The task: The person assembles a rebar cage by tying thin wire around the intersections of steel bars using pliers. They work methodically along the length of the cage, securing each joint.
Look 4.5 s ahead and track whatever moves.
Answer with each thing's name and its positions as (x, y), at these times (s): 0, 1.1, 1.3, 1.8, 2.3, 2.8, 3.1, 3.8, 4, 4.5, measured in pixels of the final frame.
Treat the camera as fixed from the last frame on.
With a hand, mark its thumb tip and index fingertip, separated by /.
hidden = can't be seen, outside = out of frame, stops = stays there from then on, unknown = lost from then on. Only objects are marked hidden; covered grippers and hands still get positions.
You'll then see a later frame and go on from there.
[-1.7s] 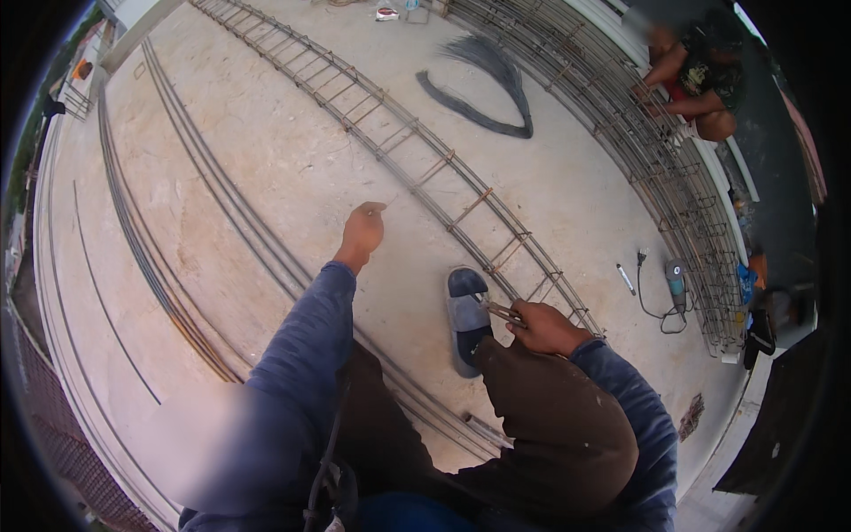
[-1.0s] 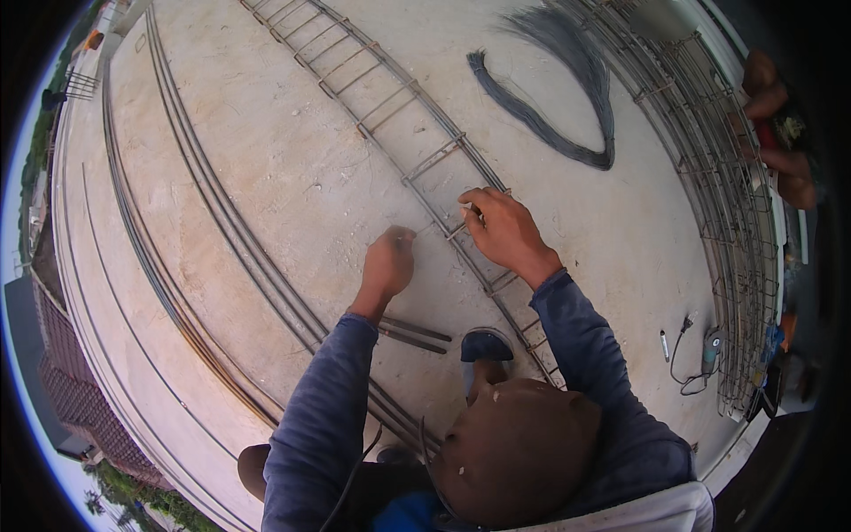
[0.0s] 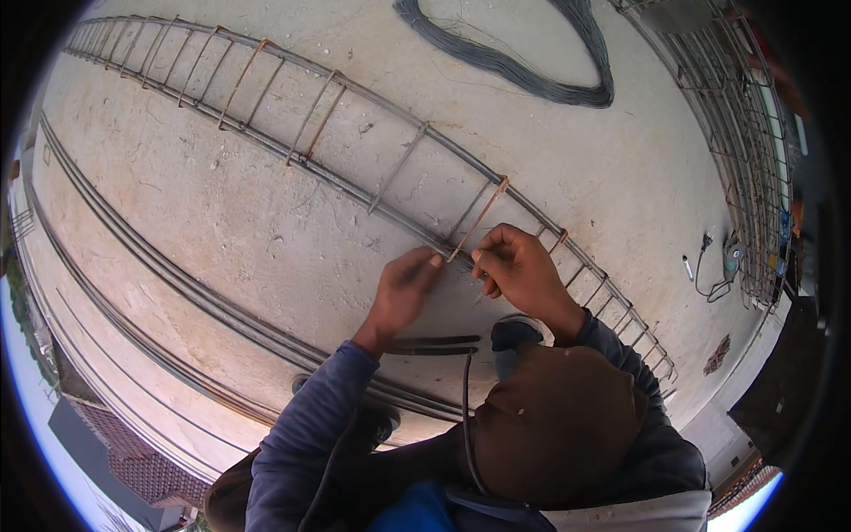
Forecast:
long-handled steel pliers: (420, 346) (420, 346) (420, 346) (420, 346) (420, 346) (420, 346) (420, 346) (421, 327) (422, 321) (422, 306)
thin piece of tie wire: (459, 263) (441, 255) (435, 256) (430, 252) (442, 249) (433, 255) (445, 261) (443, 265) (444, 263) (433, 273)
left hand: (439, 260)/(443, 262) (445, 255)/(438, 251) (438, 252)/(430, 247) (427, 246)/(420, 241) (436, 251)/(434, 243) (427, 251)/(423, 252) (448, 275)/(446, 272) (443, 293)/(439, 271) (441, 297)/(437, 270) (443, 314)/(434, 284)
right hand: (475, 253)/(479, 263) (451, 249)/(454, 244) (440, 256)/(435, 248) (445, 296)/(440, 265) (448, 270)/(447, 238) (431, 293)/(438, 255) (390, 341)/(385, 328) (365, 363)/(359, 347) (362, 359)/(358, 342) (412, 319)/(404, 315)

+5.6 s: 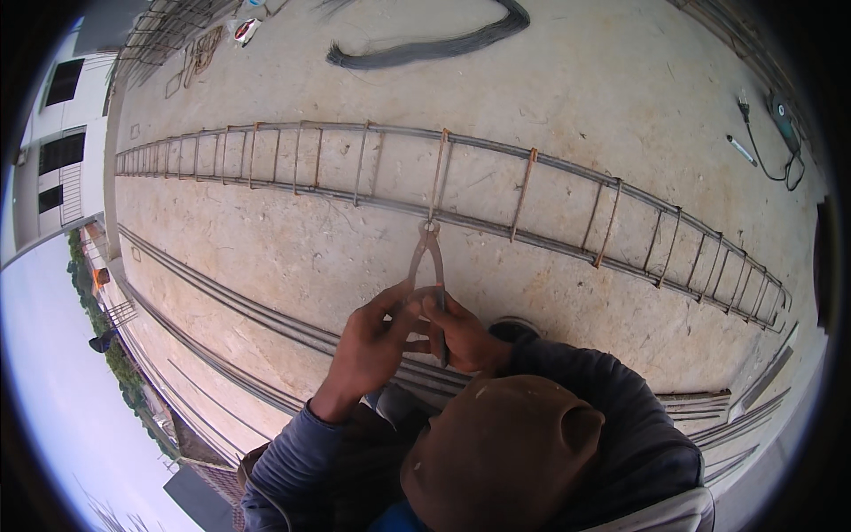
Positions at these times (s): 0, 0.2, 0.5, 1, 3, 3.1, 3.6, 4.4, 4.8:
long-handled steel pliers: (428, 282) (426, 283) (432, 290) (458, 296) (542, 232) (527, 225) (526, 226) (477, 280) (477, 280)
thin piece of tie wire: (423, 259) (419, 264) (391, 333) hidden hidden hidden hidden (445, 140) (439, 135)
left hand: (418, 307)/(420, 285) (415, 319)/(414, 293) (360, 312)/(380, 323) (461, 231)/(477, 245) (475, 198)/(511, 189) (472, 210)/(501, 187) (455, 192)/(471, 204) (441, 148)/(440, 145) (436, 145)/(439, 148)
right hand: (429, 296)/(407, 299) (428, 287)/(404, 305) (410, 290)/(407, 309) (447, 292)/(462, 320) (558, 283)/(579, 258) (527, 303)/(553, 261) (519, 255)/(517, 232) (448, 127)/(443, 119) (437, 117)/(448, 118)

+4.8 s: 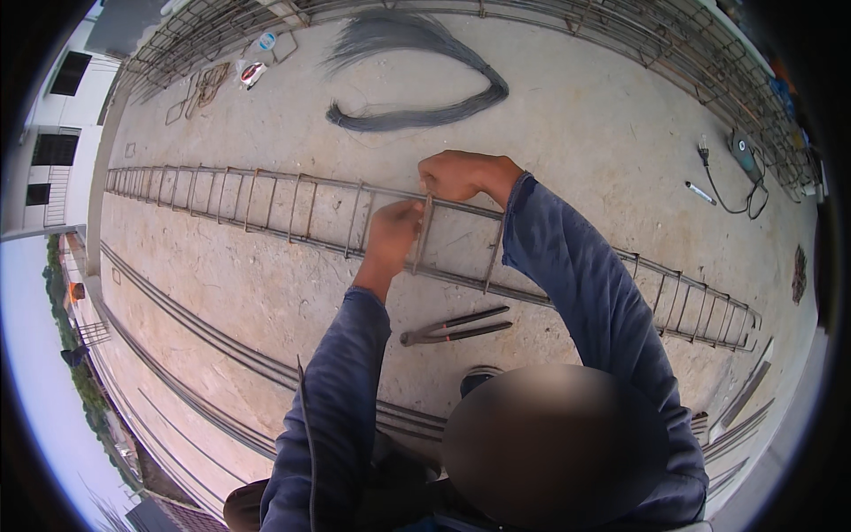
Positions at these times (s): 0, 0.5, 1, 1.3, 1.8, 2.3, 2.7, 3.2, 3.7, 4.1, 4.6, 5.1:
thin piece of tie wire: (424, 197) (424, 189) (434, 187) (428, 203) (435, 199) (433, 198) (438, 198) (432, 197) (441, 183) (442, 159) (422, 193) (451, 191)
left hand: (420, 206)/(423, 208) (420, 203)/(424, 209) (421, 207)/(422, 210) (423, 205)/(416, 209) (426, 204)/(411, 212) (426, 199)/(405, 200) (431, 204)/(415, 204) (428, 204)/(416, 204) (422, 168)/(419, 165) (424, 141)/(429, 121) (399, 275)/(395, 267) (381, 276)/(376, 266)
right hand: (424, 181)/(432, 181) (419, 172)/(430, 185) (446, 177)/(453, 178) (440, 211)/(441, 209) (455, 212)/(449, 205) (448, 213)/(448, 199) (443, 206)/(451, 202) (447, 210)/(436, 197) (455, 203)/(440, 201) (448, 186)/(439, 185) (441, 216)/(441, 211) (479, 196)/(476, 191)

